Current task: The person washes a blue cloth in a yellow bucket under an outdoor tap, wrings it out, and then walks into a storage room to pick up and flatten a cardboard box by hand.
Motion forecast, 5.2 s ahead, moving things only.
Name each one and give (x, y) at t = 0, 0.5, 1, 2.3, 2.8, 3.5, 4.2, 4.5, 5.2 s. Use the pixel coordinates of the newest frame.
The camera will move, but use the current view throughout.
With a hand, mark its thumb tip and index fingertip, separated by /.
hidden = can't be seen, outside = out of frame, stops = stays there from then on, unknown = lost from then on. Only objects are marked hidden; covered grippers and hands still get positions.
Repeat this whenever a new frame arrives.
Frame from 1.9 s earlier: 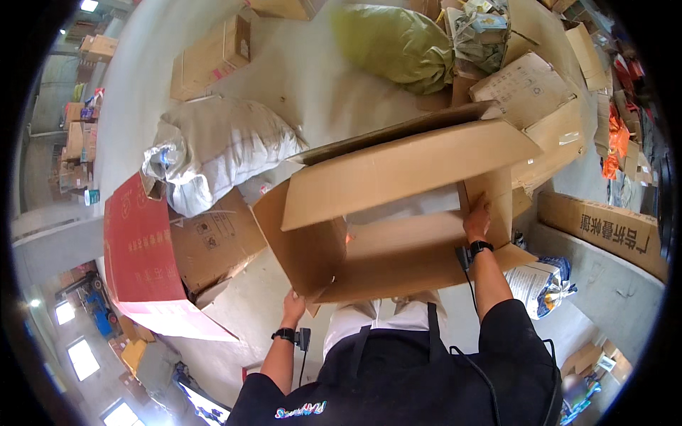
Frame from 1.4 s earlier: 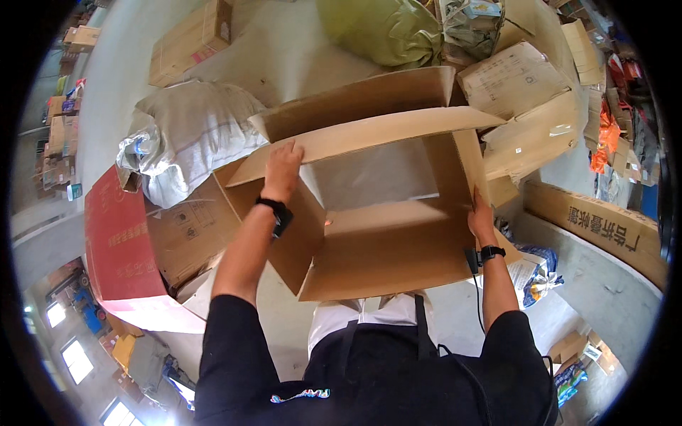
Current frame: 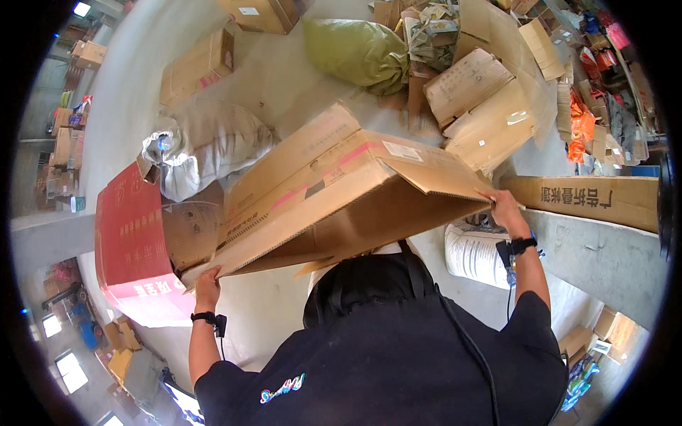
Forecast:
large brown cardboard box with pink tape: (336, 197) (324, 200) (333, 206) (335, 189) (325, 197) (334, 212) (310, 235) (297, 259) (281, 219)
left hand: (214, 278)/(219, 266) (228, 266)/(234, 253) (231, 241)/(235, 235) (233, 178)/(231, 176) (237, 160)/(249, 140) (242, 184)/(245, 182) (208, 269)/(215, 261) (209, 290)/(219, 282) (160, 275)/(155, 267)
right hand: (496, 204)/(479, 188) (468, 194)/(467, 180) (365, 256)/(360, 228) (346, 251)/(323, 237) (318, 274)/(308, 251) (275, 285)/(272, 279) (325, 279)/(309, 260) (336, 250)/(312, 232) (323, 214)/(327, 199)

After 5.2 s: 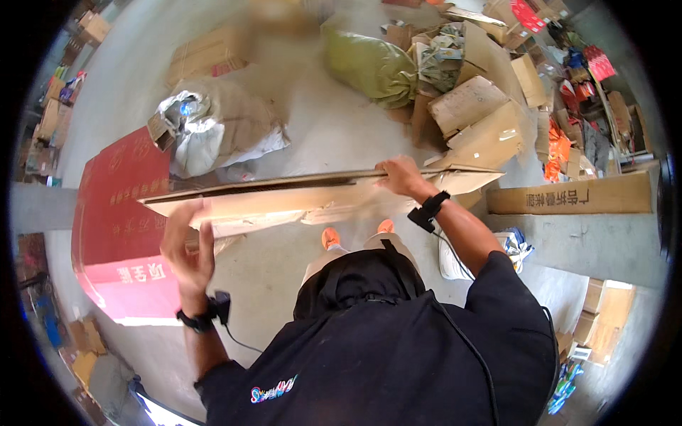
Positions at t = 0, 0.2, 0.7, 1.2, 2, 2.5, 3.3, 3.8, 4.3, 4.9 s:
large brown cardboard box with pink tape: (320, 195) (314, 167) (314, 128) (442, 225) (351, 283) (341, 283) (306, 209) stops
left hand: (206, 222)/(201, 210) (233, 252)/(235, 254) (312, 293)/(305, 294) (322, 346)/(320, 342) (360, 397)/(359, 395) (409, 397)/(410, 397) (398, 393)/(398, 396) (367, 378)/(369, 380) (366, 346)/(364, 348) (300, 223)/(301, 225)
right hand: (375, 185)/(377, 173) (391, 161)/(395, 150) (438, 183)/(449, 171) (486, 254)/(497, 238) (376, 260)/(377, 253) (349, 270)/(351, 260) (434, 289)/(438, 294) (468, 307)/(469, 303) (471, 249)/(468, 244) (465, 234)/(463, 239)

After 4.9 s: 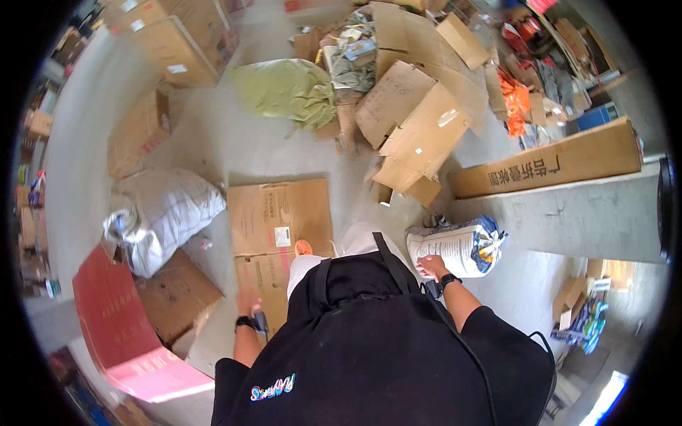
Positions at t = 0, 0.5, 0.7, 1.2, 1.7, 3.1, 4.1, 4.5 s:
worn, creased cardboard box: (413, 122) (413, 122) (410, 122) (410, 129) (408, 146) (372, 105) (317, 153) (308, 147)
left hand: (252, 289)/(255, 290) (266, 266)/(268, 272) (275, 278)/(274, 281) (283, 224)/(280, 230) (302, 194)/(298, 199) (356, 92)/(361, 66) (338, 139)/(341, 133) (313, 124)/(316, 118)
right hand: (416, 257)/(416, 261) (433, 119)/(438, 120) (434, 87)/(439, 88) (422, 106)/(430, 112) (401, 138)/(409, 140) (392, 84)/(403, 89) (301, 118)/(293, 117) (298, 108)/(288, 108)

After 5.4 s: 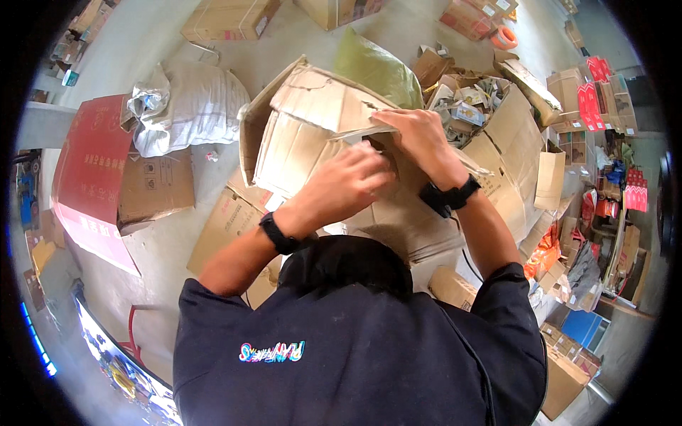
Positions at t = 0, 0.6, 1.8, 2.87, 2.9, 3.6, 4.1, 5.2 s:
worn, creased cardboard box: (346, 149) (384, 155) (369, 163) (346, 155) (345, 155) (334, 158) (314, 156) (249, 270)
left hand: (369, 190)/(379, 172) (360, 160)/(366, 140) (340, 152)/(338, 152) (332, 171)/(341, 166) (328, 170)/(336, 160) (281, 177)/(278, 169) (253, 205)/(246, 197) (223, 304)/(211, 302)
right hand: (398, 127)/(381, 117) (457, 149)/(437, 132) (412, 158)/(441, 139) (387, 182)/(384, 174) (387, 181)/(382, 172) (405, 183)/(390, 167) (408, 215)/(424, 198) (405, 346)/(407, 342)

